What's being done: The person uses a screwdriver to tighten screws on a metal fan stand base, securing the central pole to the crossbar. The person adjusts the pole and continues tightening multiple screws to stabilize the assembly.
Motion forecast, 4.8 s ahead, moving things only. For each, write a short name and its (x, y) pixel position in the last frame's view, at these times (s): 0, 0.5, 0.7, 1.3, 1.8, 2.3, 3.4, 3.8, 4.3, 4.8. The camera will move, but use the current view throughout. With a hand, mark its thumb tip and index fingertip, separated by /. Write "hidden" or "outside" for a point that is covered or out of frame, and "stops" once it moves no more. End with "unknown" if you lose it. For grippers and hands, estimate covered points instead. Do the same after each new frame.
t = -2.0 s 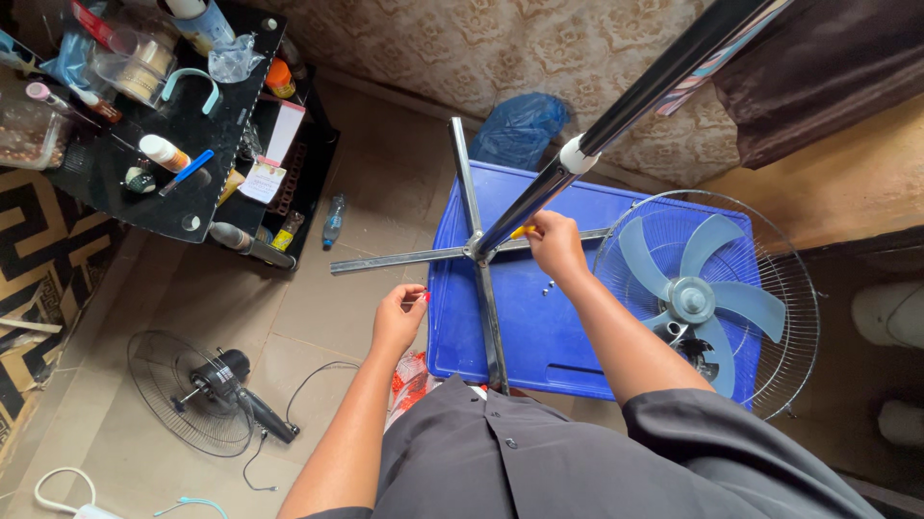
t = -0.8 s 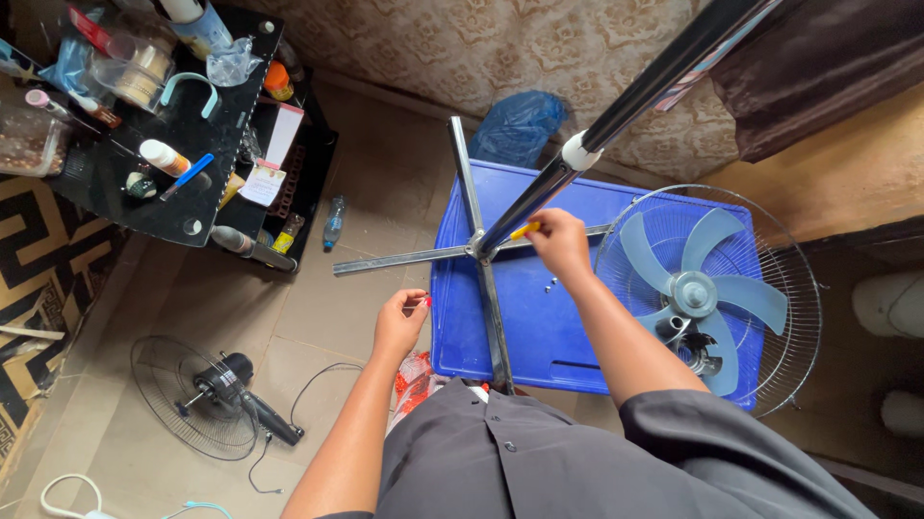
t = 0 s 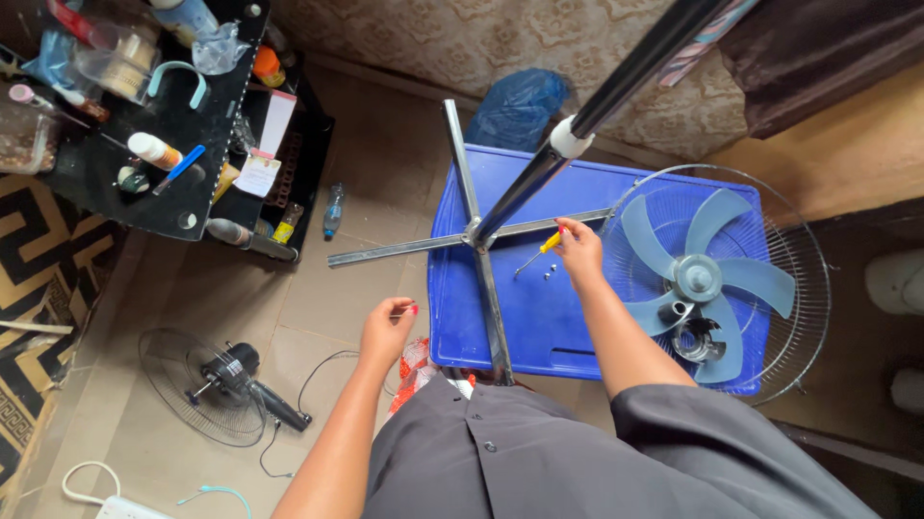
yellow-handled screwdriver: (544, 248) (574, 281) (591, 286) (620, 316) (617, 304) (622, 289) (618, 298) (622, 299) (612, 309) (598, 329)
metal fan stand with black pole and cross base: (549, 161) (549, 161) (549, 161) (549, 161) (549, 161) (538, 156) (505, 116) (485, 97) (476, 122) (508, 155)
left hand: (414, 308)/(409, 300) (545, 303)/(540, 281) (554, 303)/(552, 293) (554, 290)/(537, 274) (531, 250)/(496, 251) (576, 151)/(548, 135) (537, 110)/(515, 88) (517, 97)/(497, 68) (481, 129)/(498, 91) (514, 160)/(538, 128)
right hand: (562, 228)/(557, 219) (608, 268)/(602, 259) (624, 278)/(618, 267) (656, 313)/(651, 303) (653, 303)/(650, 292) (664, 286)/(658, 273) (659, 293)/(651, 280) (663, 295)/(656, 282) (655, 309)/(649, 295) (643, 333)/(638, 319)

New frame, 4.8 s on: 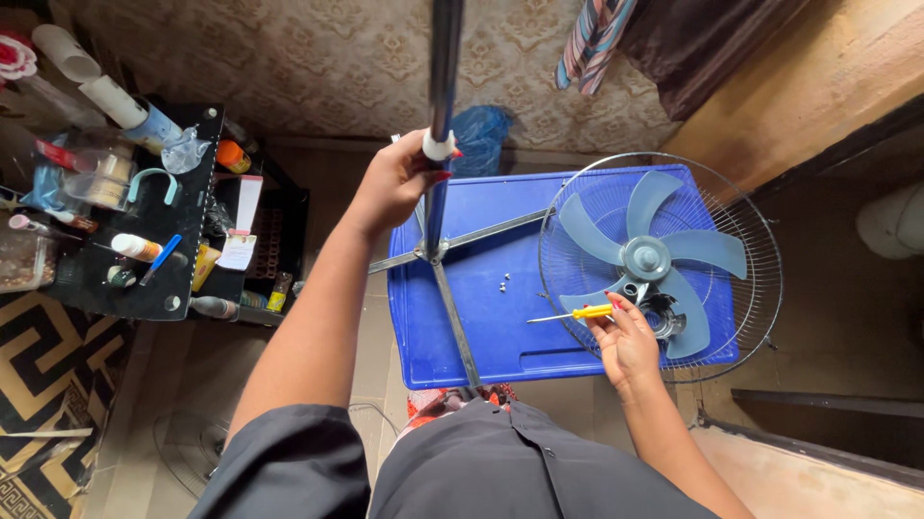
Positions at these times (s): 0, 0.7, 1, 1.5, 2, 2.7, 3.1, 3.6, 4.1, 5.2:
yellow-handled screwdriver: (576, 314) (551, 301) (504, 249) (459, 238) stops
right hand: (616, 308)/(610, 296) (582, 292)/(574, 284) (516, 237)/(512, 230) (468, 232)/(463, 224) (469, 235)/(458, 226) (466, 236)/(457, 229) (466, 238)/(461, 229) (468, 237)/(462, 228) (467, 235)/(460, 227) (458, 237)/(460, 231)

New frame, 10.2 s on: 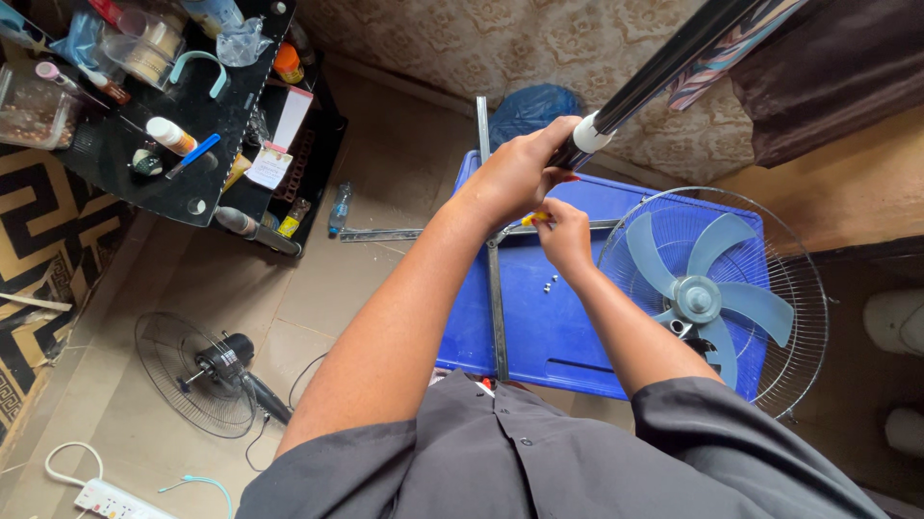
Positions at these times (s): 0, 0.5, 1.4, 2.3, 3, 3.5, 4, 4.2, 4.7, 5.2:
yellow-handled screwdriver: (528, 219) (527, 218) (523, 216) (523, 276) (520, 269) (535, 223) stops
right hand: (535, 219)/(536, 207) (535, 221)/(536, 210) (529, 210)/(538, 203) (527, 238)/(533, 232) (522, 277)/(534, 274) (536, 221)/(539, 216) (529, 220)/(533, 214) (529, 221)/(528, 210) stops

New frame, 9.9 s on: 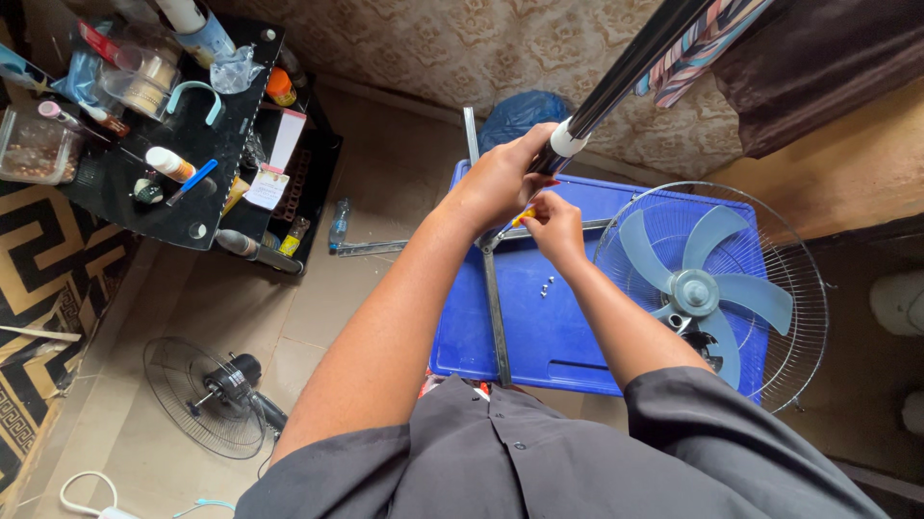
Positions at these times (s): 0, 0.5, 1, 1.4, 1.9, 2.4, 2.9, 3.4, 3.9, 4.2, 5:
right hand: (524, 217)/(529, 205) (519, 222)/(523, 212) (529, 220)/(525, 208) (519, 220)/(523, 206) (522, 224)/(524, 205) (522, 217)/(522, 213) (524, 230)/(513, 225) (524, 231)/(517, 221) (518, 230)/(517, 218) (519, 227)/(522, 221) (534, 229)/(530, 223)

